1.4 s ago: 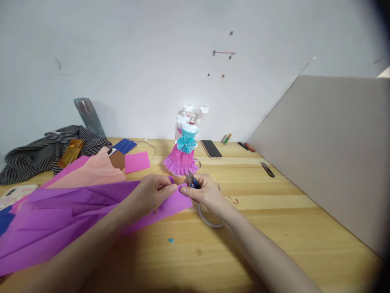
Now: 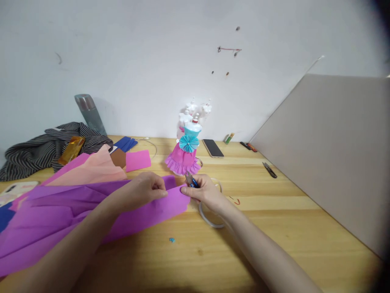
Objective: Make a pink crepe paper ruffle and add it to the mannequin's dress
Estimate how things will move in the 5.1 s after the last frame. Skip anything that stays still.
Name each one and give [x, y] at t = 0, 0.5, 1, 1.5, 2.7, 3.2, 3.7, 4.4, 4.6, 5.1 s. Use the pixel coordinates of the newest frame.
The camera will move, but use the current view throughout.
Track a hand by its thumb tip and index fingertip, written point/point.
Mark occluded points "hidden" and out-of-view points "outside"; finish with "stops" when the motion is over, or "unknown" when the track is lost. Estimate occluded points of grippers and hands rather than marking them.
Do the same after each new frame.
purple-pink crepe paper sheet: [80, 212] [77, 210] [93, 211] [86, 214] [86, 209] [81, 213] [86, 208] [92, 205] stops
small blue-handled scissors: [193, 181] [197, 176] [200, 173] [200, 173] [198, 176] [198, 180] [205, 179] [198, 179] stops
left hand: [164, 194]/[158, 200] [151, 194]/[146, 196] [132, 191]/[128, 195] [123, 189]/[115, 188] [163, 173]/[167, 164] [172, 187]/[168, 192] [177, 187]/[171, 193] [179, 183]/[167, 195] [178, 185]/[169, 196] [178, 185]/[161, 192]
right hand: [177, 190]/[191, 193] [184, 182]/[194, 187] [187, 178]/[196, 182] [188, 178]/[196, 182] [184, 181]/[196, 186] [184, 186]/[197, 189] [195, 185]/[199, 188] [185, 184]/[191, 188] [184, 183]/[194, 189] [183, 188]/[193, 189]

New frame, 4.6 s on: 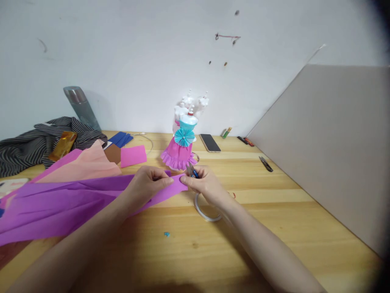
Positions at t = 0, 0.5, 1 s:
left hand: [172, 180]/[163, 191] [172, 180]/[155, 187] [170, 186]/[161, 193]
right hand: [178, 178]/[189, 183] [177, 182]/[188, 184] [175, 185]/[185, 188]

